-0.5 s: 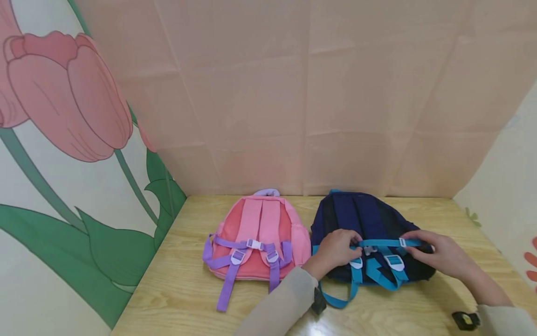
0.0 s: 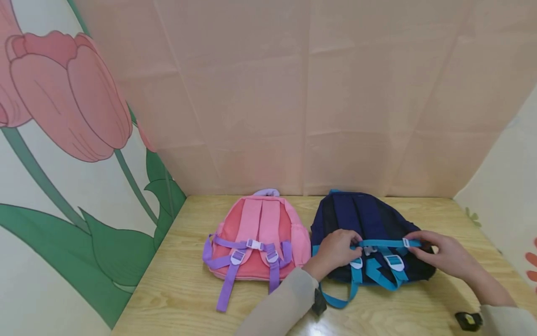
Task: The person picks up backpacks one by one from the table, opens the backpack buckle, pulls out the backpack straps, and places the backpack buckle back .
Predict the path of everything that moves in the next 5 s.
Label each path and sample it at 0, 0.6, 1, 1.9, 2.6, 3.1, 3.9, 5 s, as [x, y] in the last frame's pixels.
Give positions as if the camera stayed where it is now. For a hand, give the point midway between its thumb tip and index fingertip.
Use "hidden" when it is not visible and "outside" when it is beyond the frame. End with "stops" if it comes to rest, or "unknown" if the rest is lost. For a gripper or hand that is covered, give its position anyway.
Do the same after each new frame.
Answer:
left hand: [372, 246] [373, 247] [374, 247] [360, 247] [307, 243] [282, 245] [262, 245] [262, 245]
right hand: [419, 246] [420, 247] [420, 248] [402, 239] [353, 230] [316, 236] [277, 244] [267, 249]

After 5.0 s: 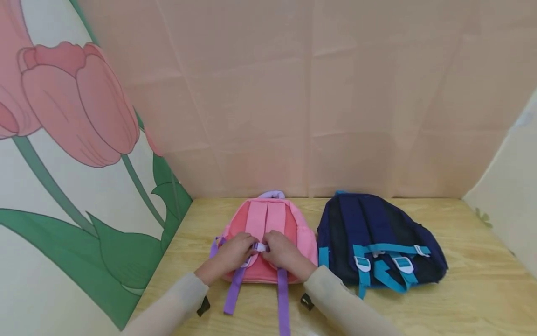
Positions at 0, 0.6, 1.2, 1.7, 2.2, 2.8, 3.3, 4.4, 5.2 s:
right hand: [273, 251] [274, 251] [274, 250] [276, 250] [268, 245] stops

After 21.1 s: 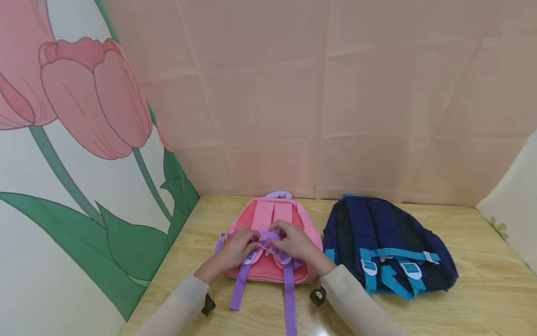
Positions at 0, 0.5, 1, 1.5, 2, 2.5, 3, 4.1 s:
right hand: [278, 237] [283, 244] [272, 244] [271, 245] [274, 245] [275, 245] [279, 246] [289, 243]

